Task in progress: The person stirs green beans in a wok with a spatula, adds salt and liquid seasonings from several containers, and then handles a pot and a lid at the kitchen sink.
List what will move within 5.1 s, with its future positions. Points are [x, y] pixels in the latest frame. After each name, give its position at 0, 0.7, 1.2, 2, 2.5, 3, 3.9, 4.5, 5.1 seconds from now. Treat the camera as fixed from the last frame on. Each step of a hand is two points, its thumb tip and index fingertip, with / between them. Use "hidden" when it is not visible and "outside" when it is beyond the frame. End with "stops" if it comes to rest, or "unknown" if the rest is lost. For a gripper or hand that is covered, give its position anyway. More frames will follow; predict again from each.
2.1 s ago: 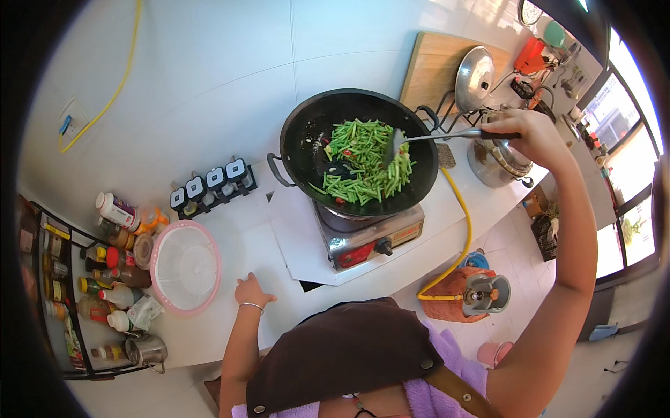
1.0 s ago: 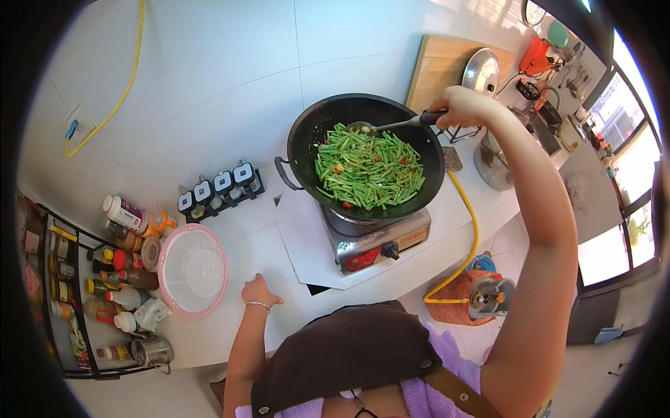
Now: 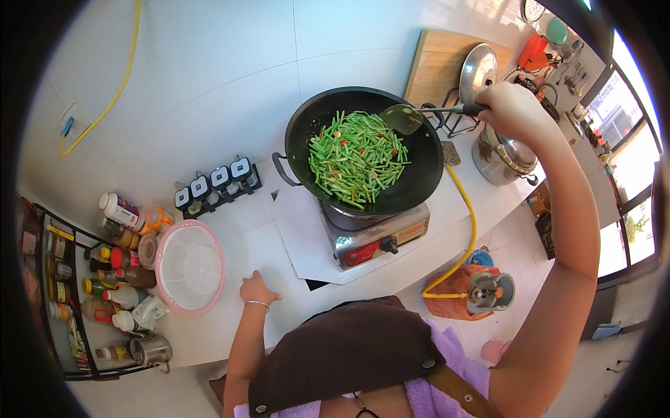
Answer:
metal spatula with black handle: [440, 110] [383, 99] [476, 151] [406, 162] [433, 187] stops
cut green beans: [358, 158] [358, 167] [371, 174] [357, 159] stops
left hand: [278, 298]/[258, 280] [280, 297]/[258, 278] [280, 298]/[259, 280] [277, 297]/[255, 279] [276, 296]/[251, 273] [277, 297]/[250, 273] [280, 297]/[254, 274] [284, 294]/[257, 272] [204, 286]/[220, 280]
right hand: [484, 118]/[479, 112] [434, 102]/[421, 87] [560, 179]/[540, 153] [457, 199]/[437, 180] [436, 255]/[440, 247] [391, 242]/[388, 253] [396, 242]/[393, 252] [403, 238]/[397, 247] [403, 240]/[394, 251]

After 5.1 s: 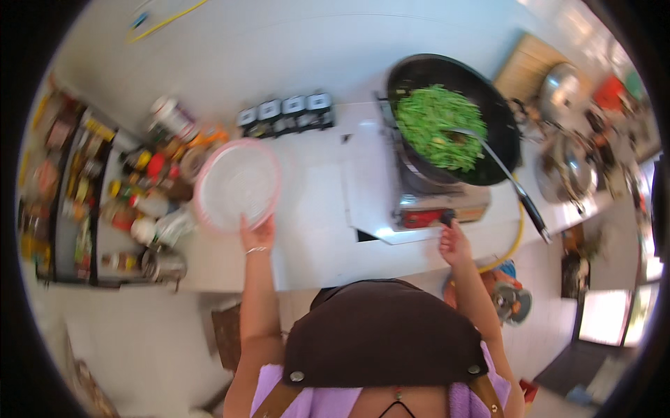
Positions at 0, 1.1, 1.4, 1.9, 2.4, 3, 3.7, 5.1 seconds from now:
white colander with pink rim: [238, 186] [388, 257] [478, 288] [535, 330] [553, 340] [568, 276] [598, 220] [604, 190]
yellow plastic basin: hidden [514, 417] [514, 417] [514, 417] [514, 417] [513, 417] [571, 362] [618, 183]
left hand: [243, 213]/[262, 211] [358, 299]/[361, 301] [439, 318]/[438, 314] [511, 338]/[510, 335] [542, 341]/[539, 340] [561, 295]/[557, 296] [594, 235]/[592, 237] [612, 195]/[613, 190]
right hand: [456, 219]/[445, 227] [434, 342]/[429, 342] [453, 372]/[448, 372] [464, 393]/[461, 393] [457, 416]/[456, 416] [504, 412]/[501, 406] [555, 372]/[554, 370] [622, 166]/[621, 168]

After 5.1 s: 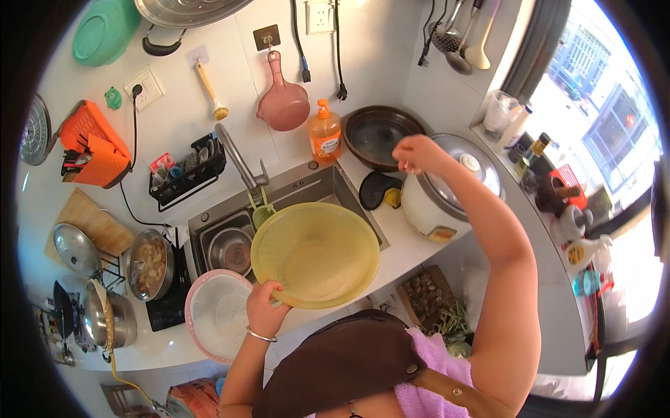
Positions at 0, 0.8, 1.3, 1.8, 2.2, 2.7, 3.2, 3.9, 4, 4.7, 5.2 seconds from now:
white colander with pink rim: [220, 316] [220, 316] [220, 316] [220, 316] [220, 316] [230, 309] [318, 208] [322, 223] [328, 233] [337, 148] [329, 190]
yellow plastic basin: [315, 255] [333, 177] [368, 122] [385, 134] stops
glass lid with black knob: [381, 136] [378, 145] [392, 89] [390, 125] [389, 137] [389, 131] stops
left hand: [293, 300]/[281, 290] [319, 226]/[312, 208] [353, 152]/[353, 133] [356, 203]/[351, 182] [304, 300]/[286, 286] [254, 342]/[255, 338] [271, 309]/[235, 287] [290, 345]/[260, 324] [290, 346]/[260, 324] [291, 345]/[257, 326] [308, 257]/[272, 224]
right hand: [394, 155]/[399, 163] [383, 141]/[381, 136] [407, 88]/[406, 83] [397, 120]/[395, 115] [396, 131]/[391, 124] [335, 189]/[311, 178] [347, 214]/[343, 208] [362, 214]/[358, 214] [361, 215]/[358, 215] [357, 199]/[354, 194] [373, 218]/[367, 215]

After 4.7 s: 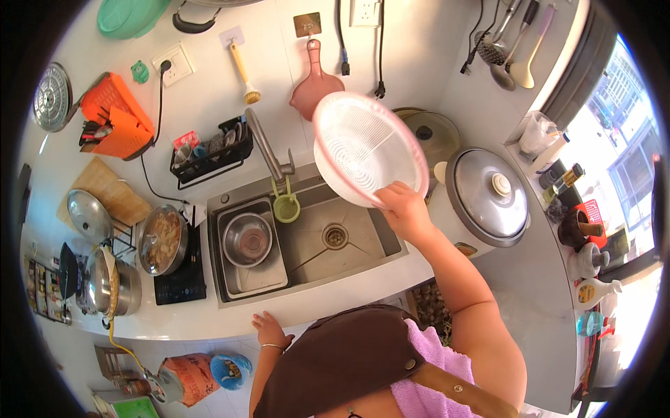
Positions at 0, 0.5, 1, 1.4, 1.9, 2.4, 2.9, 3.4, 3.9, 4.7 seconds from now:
white colander with pink rim: [370, 149] [357, 190] [360, 187] [387, 168] [403, 142] [420, 141] stops
glass lid with black knob: [429, 136] [429, 136] [424, 140] [418, 136] [442, 97] [426, 131] [422, 137] stops
steel rice cooker lid: [490, 194] [490, 194] [490, 194] [490, 194] [490, 194] [490, 194] [490, 194] [490, 192] [545, 174] [490, 196]
left hand: [293, 337]/[263, 314] [325, 257]/[293, 219] [320, 231]/[314, 227] [349, 200]/[342, 193] [376, 156]/[369, 149] [372, 224]/[368, 212] [296, 312]/[279, 289] [292, 322]/[268, 294] [294, 327]/[271, 294] [277, 339]/[262, 325]
right hand: [383, 206]/[382, 200] [397, 227]/[392, 224] [423, 132]/[417, 128] [424, 138]/[416, 132] [454, 90]/[448, 85] [431, 123]/[424, 118] [440, 134]/[434, 124] [503, 193]/[495, 174] [560, 178]/[554, 156] [497, 189]/[498, 171]

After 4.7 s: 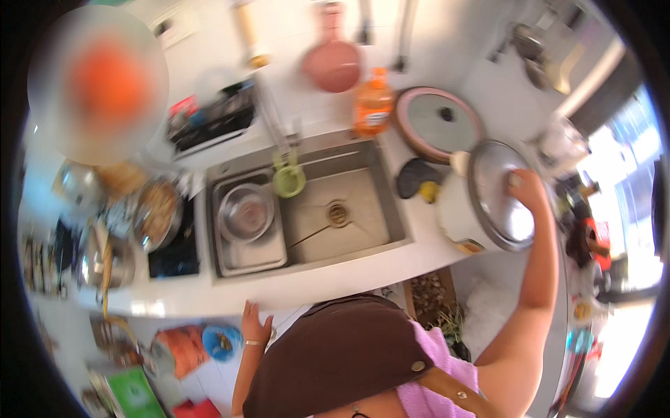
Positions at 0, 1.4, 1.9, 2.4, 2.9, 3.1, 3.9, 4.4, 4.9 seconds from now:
small steel bowl: [247, 213] [247, 213] [247, 213] [245, 217] [294, 202] [301, 209] [324, 208] [297, 204] [327, 204]
left hand: [271, 319]/[256, 304] [260, 335]/[256, 333] [251, 263]/[250, 260] [249, 242]/[249, 243] [279, 232]/[276, 238] [287, 235]/[284, 242] [310, 236]/[309, 237] [286, 235]/[286, 236] [293, 230]/[289, 232]
right hand: [512, 188]/[515, 170] [373, 288]/[361, 283] [361, 271]/[361, 271] [306, 215]/[295, 210] [321, 138]/[305, 129] [323, 139]/[304, 127] [316, 144]/[308, 123] [300, 135]/[304, 129] [399, 142]/[393, 131]

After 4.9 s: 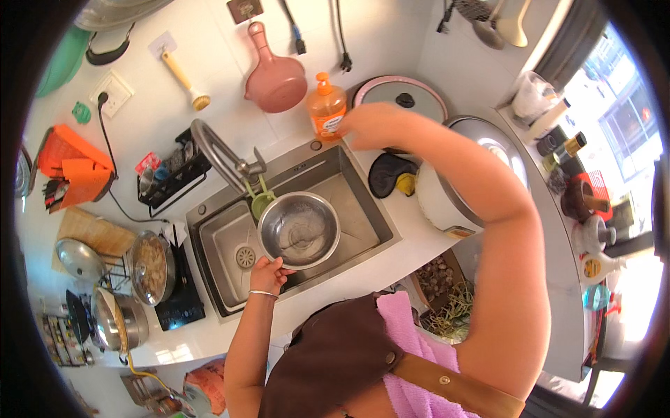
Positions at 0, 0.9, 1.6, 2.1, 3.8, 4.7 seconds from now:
steel rice cooker lid: [492, 157] [530, 139] [521, 160] [487, 171] [462, 197] [462, 197]
small steel bowl: [299, 230] [418, 109] [424, 102] [313, 215] [233, 251] [233, 251]
left hand: [279, 257]/[276, 260] [396, 110]/[393, 115] [403, 124]/[400, 124] [292, 239]/[286, 244] outside outside
right hand: [359, 147]/[351, 136] [546, 141]/[540, 125] [541, 163]/[537, 144] [494, 165]/[498, 150] [297, 360]/[271, 374] unknown

